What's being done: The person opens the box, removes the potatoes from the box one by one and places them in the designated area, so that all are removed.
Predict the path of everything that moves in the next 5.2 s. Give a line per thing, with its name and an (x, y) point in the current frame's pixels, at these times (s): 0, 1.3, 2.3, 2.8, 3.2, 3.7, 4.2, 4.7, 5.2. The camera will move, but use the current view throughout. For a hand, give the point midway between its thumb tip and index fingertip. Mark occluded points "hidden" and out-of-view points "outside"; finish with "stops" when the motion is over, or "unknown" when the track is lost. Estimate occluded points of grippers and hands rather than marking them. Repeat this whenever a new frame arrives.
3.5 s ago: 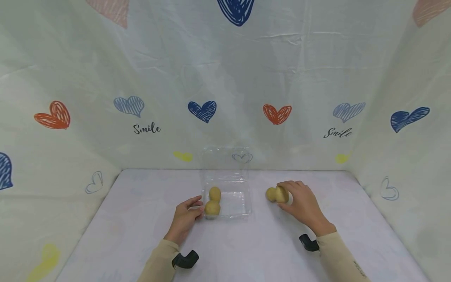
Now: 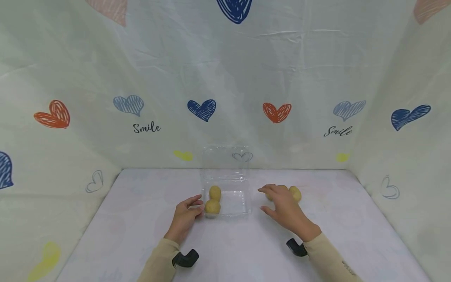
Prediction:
large round yellow potato: (212, 208) (212, 208) (212, 208) (212, 208) (215, 208) (218, 207) (223, 207) (227, 207) (231, 203)
right hand: (259, 201) (218, 203) (209, 208) (207, 211) (211, 211) (214, 210) (219, 210) (224, 210) (228, 207)

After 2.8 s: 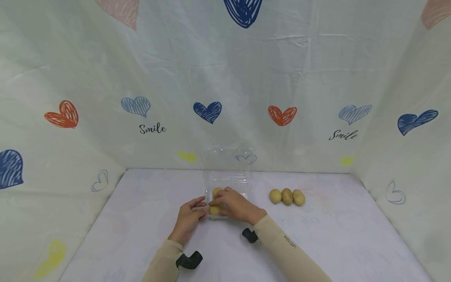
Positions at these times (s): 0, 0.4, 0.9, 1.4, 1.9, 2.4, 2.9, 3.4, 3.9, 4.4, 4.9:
large round yellow potato: (216, 210) (219, 210) (221, 209) (226, 209) (230, 208) (234, 205) (242, 200) (259, 197) (281, 196) (303, 197) (315, 195)
right hand: (211, 212) (215, 213) (217, 212) (222, 212) (227, 212) (232, 209) (239, 204) (257, 202) (282, 201) (303, 201) (315, 199)

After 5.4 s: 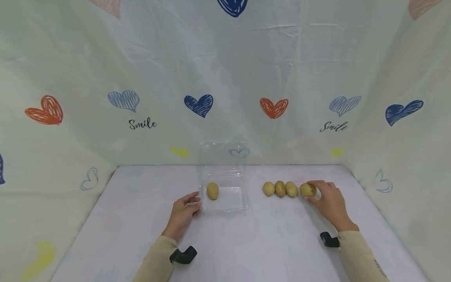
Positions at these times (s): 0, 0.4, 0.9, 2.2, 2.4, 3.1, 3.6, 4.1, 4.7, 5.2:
right hand: (309, 192) (306, 193) (309, 195) (307, 194) (303, 190) (265, 183) (237, 185) (221, 189) (215, 190) (212, 196)

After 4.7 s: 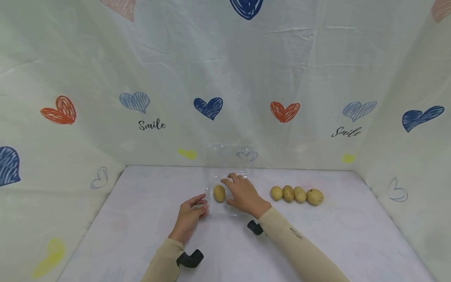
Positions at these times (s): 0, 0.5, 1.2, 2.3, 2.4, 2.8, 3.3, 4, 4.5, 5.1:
oval yellow potato: (219, 193) (219, 194) (221, 201) (242, 193) (246, 192) (264, 189) (287, 191) (313, 192) (323, 193) (332, 195)
right hand: (222, 193) (219, 198) (219, 202) (238, 196) (243, 195) (262, 192) (285, 193) (312, 194) (323, 196) (332, 198)

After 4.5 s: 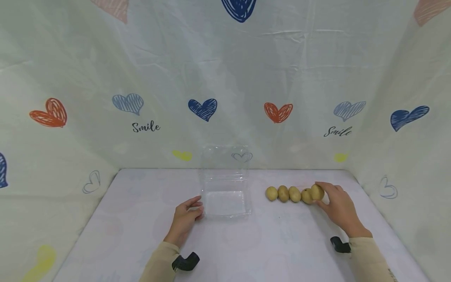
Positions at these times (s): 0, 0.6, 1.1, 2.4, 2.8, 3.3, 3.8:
right hand: (317, 195) (325, 197) (325, 199) (321, 200) (321, 199) (321, 199) (326, 200)

